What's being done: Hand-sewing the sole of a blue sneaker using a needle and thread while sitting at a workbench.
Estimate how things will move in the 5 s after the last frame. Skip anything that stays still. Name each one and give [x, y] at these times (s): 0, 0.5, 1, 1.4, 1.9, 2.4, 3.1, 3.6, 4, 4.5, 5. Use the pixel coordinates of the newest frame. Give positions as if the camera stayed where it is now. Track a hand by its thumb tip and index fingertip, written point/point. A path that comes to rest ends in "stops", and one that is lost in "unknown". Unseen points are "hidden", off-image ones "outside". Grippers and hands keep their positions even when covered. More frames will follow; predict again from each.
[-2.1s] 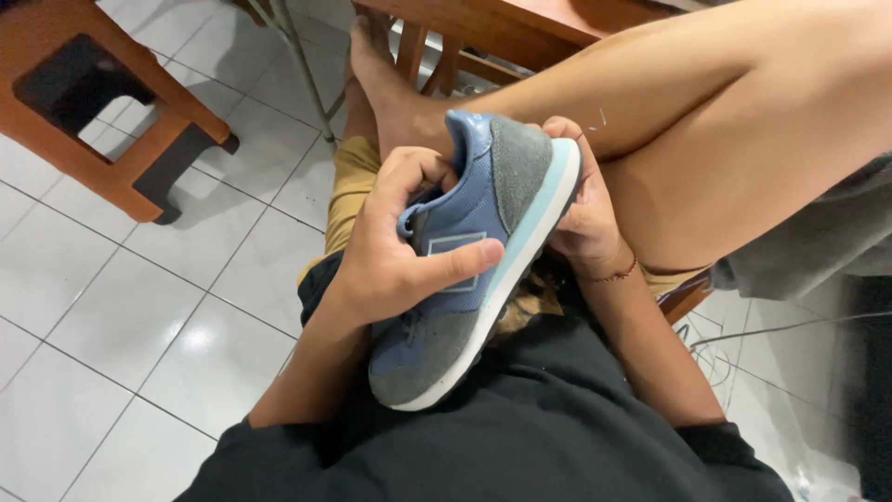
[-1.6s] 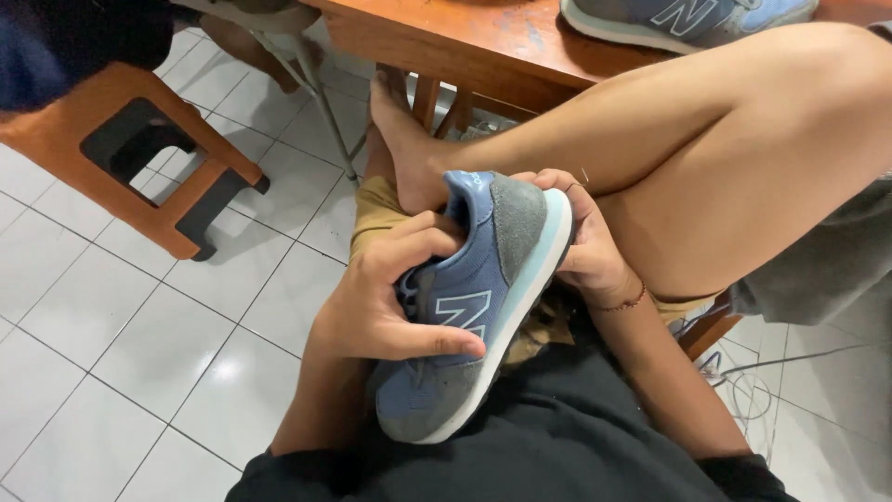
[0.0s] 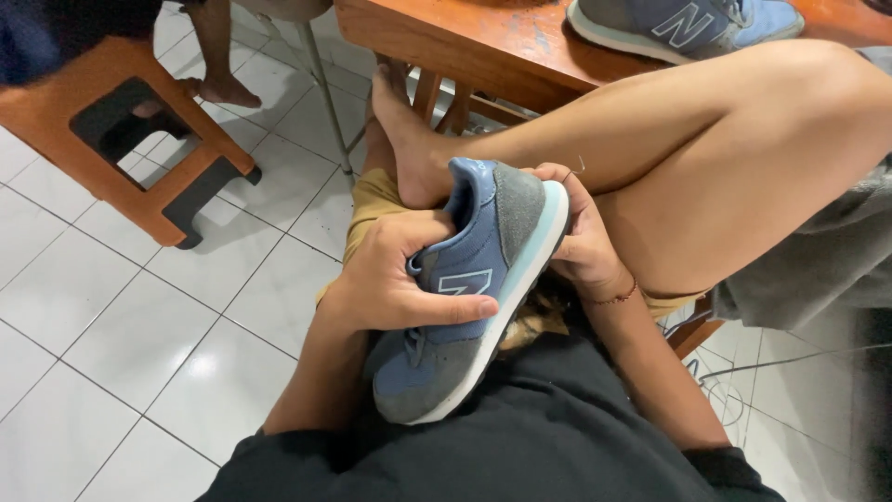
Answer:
blue and grey sneaker: [470, 289] [473, 283] [470, 283] [471, 282] [472, 277] [472, 246] [491, 237] stops
double-ended metal hook pick: [580, 169] [586, 168] [580, 164] [582, 164] [581, 167] [606, 192] [627, 271] [632, 269] [630, 276] [624, 281] [627, 283]
left hand: [494, 308]/[431, 277] [491, 305]/[446, 275] [494, 299]/[447, 277] [493, 296]/[449, 276] [494, 286]/[459, 266] [489, 240]/[444, 241] [506, 245]/[451, 240] [509, 244]/[462, 232] stops
right hand: [542, 252]/[535, 180] [544, 254]/[544, 175] [542, 251]/[541, 172] [546, 252]/[543, 175] [549, 247]/[542, 174] [614, 200]/[616, 133] [590, 261]/[593, 254] [590, 254]/[568, 249] [587, 262]/[566, 255] [581, 270]/[561, 265] [583, 269]/[562, 272]

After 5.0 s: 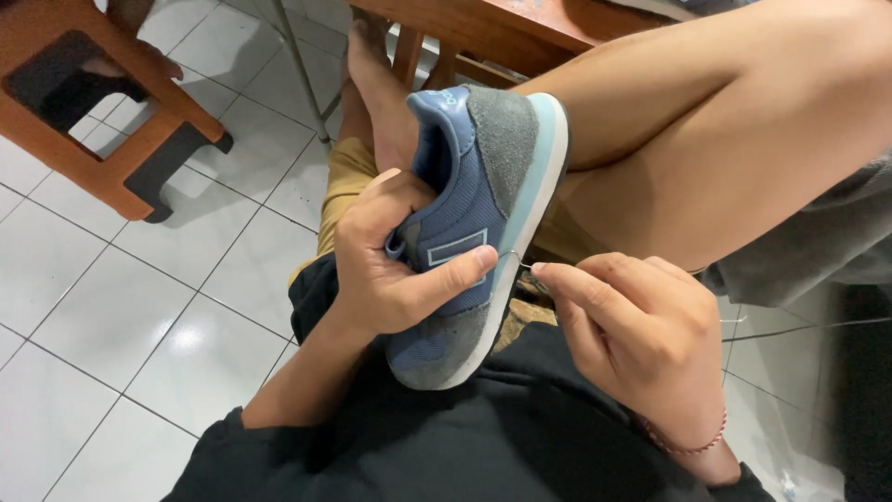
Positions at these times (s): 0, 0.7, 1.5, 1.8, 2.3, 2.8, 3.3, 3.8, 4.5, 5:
blue and grey sneaker: [474, 234] [475, 236] [476, 237] [474, 236] [471, 234] [472, 234] [470, 234] [469, 242] [703, 285] [666, 282]
double-ended metal hook pick: [616, 290] [613, 287] [619, 292] [611, 302] [608, 298] [611, 300] [612, 295] [636, 305] [865, 326] [726, 340]
left hand: [489, 253]/[432, 233] [492, 253]/[438, 231] [491, 257]/[437, 234] [490, 255]/[437, 231] [487, 252]/[433, 232] [487, 252]/[433, 232] [486, 250]/[431, 230] [486, 251]/[434, 229] [720, 299]/[662, 262] [675, 307]/[645, 267]
right hand: [568, 273]/[545, 276] [572, 267]/[545, 271] [576, 273]/[548, 273] [568, 284]/[539, 285] [567, 285]/[538, 286] [568, 291]/[539, 289] [561, 284]/[539, 285] [583, 296]/[573, 291] [870, 314]/[838, 296] [703, 328]/[715, 299]

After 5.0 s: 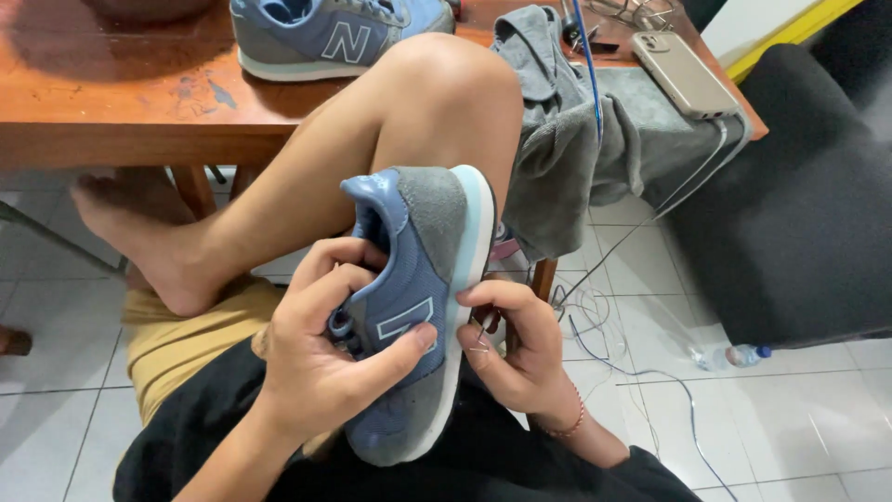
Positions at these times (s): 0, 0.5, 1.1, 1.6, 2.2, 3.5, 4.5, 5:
blue and grey sneaker: [417, 310] [426, 312] [415, 295] [380, 300] [385, 343] [378, 345] [131, 302] [117, 370]
double-ended metal hook pick: [491, 329] [498, 334] [486, 334] [556, 305] [534, 269] [556, 248] [41, 27] [84, 120]
left hand: [426, 331]/[387, 310] [431, 339]/[394, 243] [450, 237]/[389, 264] [415, 232]/[356, 261] [424, 255]/[373, 293] [423, 253]/[359, 292] [29, 225]/[61, 208] [28, 294]/[58, 327]
right hand: [470, 329]/[468, 299] [472, 321]/[474, 303] [458, 322]/[460, 302] [578, 309]/[507, 283] [473, 277]/[495, 272] [476, 247]/[497, 251] outside/[7, 77] [51, 198]/[60, 166]

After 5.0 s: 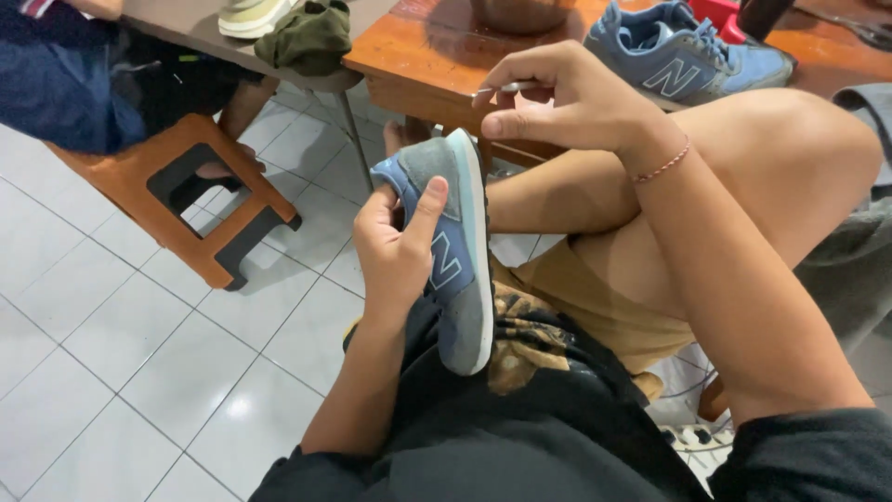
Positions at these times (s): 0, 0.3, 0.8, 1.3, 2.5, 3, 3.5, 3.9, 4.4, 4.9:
blue and grey sneaker: [449, 251] [452, 251] [452, 248] [457, 248] [463, 247] [463, 248] [456, 246] [438, 254] [435, 253] [439, 283]
double-ended metal hook pick: [521, 86] [523, 103] [530, 102] [532, 101] [521, 102] [533, 93] [527, 103] [525, 106] [559, 94] [609, 242]
left hand: [440, 181]/[433, 209] [471, 203]/[439, 181] [465, 200]/[439, 190] [439, 191]/[437, 214] [468, 196]/[448, 182] [451, 185]/[438, 219] [444, 183]/[440, 208] [421, 181]/[423, 207] [404, 195]/[404, 227] [428, 228]/[432, 206]
right hand: [486, 128]/[481, 112] [489, 160]/[480, 126] [486, 150]/[494, 123] [486, 112]/[499, 121] [482, 104]/[501, 124] [498, 111]/[518, 111] [488, 122]/[518, 118] [481, 119]/[501, 111] [544, 101]/[520, 86] [578, 243]/[564, 247]

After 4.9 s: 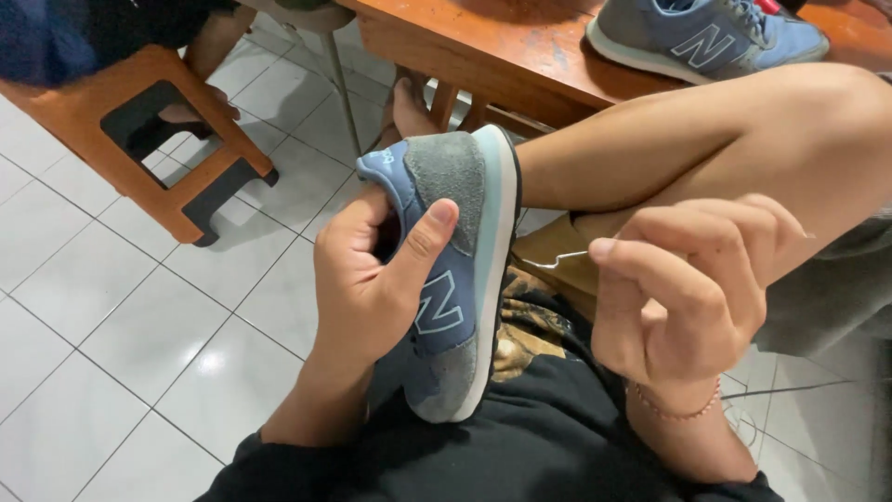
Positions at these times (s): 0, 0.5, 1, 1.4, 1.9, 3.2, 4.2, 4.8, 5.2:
blue and grey sneaker: [452, 272] [459, 270] [464, 271] [463, 270] [463, 270] [457, 267] [449, 268] [423, 261] [448, 272]
double-ended metal hook pick: [661, 245] [643, 259] [637, 255] [636, 258] [635, 257] [624, 267] [621, 265] [620, 273] [619, 274]
left hand: [445, 209]/[446, 182] [454, 223]/[449, 198] [462, 239]/[456, 220] [462, 235]/[456, 212] [461, 234]/[456, 210] [450, 224]/[443, 213] [441, 213]/[441, 203] [390, 192]/[396, 217] [428, 219]/[434, 226]
right hand: [623, 243]/[605, 245] [623, 244]/[562, 238] [615, 236]/[552, 231] [611, 237]/[547, 236] [610, 238]/[545, 238] [573, 267]/[531, 268] [555, 255]/[531, 271] [568, 269]/[534, 274] [580, 275]/[537, 279]

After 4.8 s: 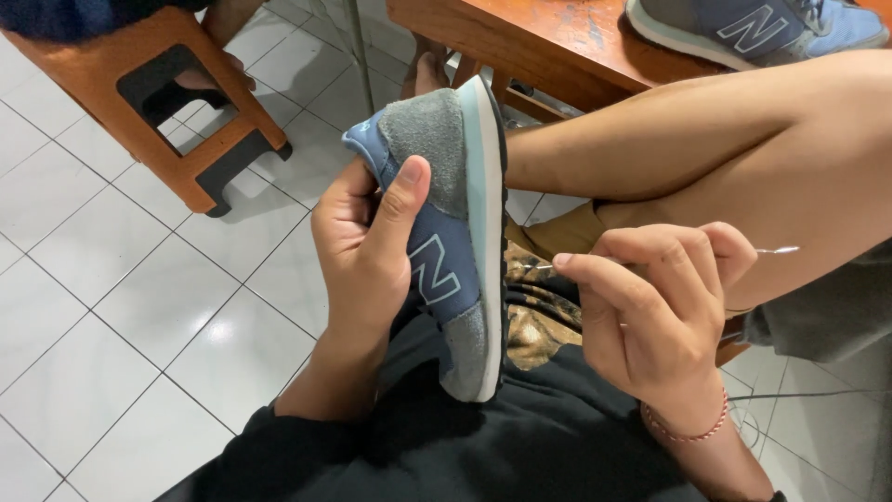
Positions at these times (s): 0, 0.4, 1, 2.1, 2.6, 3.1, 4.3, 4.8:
blue and grey sneaker: [447, 237] [473, 250] [484, 246] [483, 242] stops
double-ended metal hook pick: [655, 259] [655, 260] [673, 255] [688, 278] [696, 274] [682, 277] [699, 269] [673, 271]
left hand: [417, 163]/[422, 190] [457, 193]/[460, 201] [494, 216]/[478, 191] [494, 216]/[464, 214] stops
right hand: [599, 254]/[562, 257] [613, 259]/[565, 263] [612, 238]/[573, 244] [602, 277]/[563, 302] [620, 269]/[569, 285] [600, 275]/[565, 299] [629, 251]/[591, 261] [590, 269]/[562, 285]

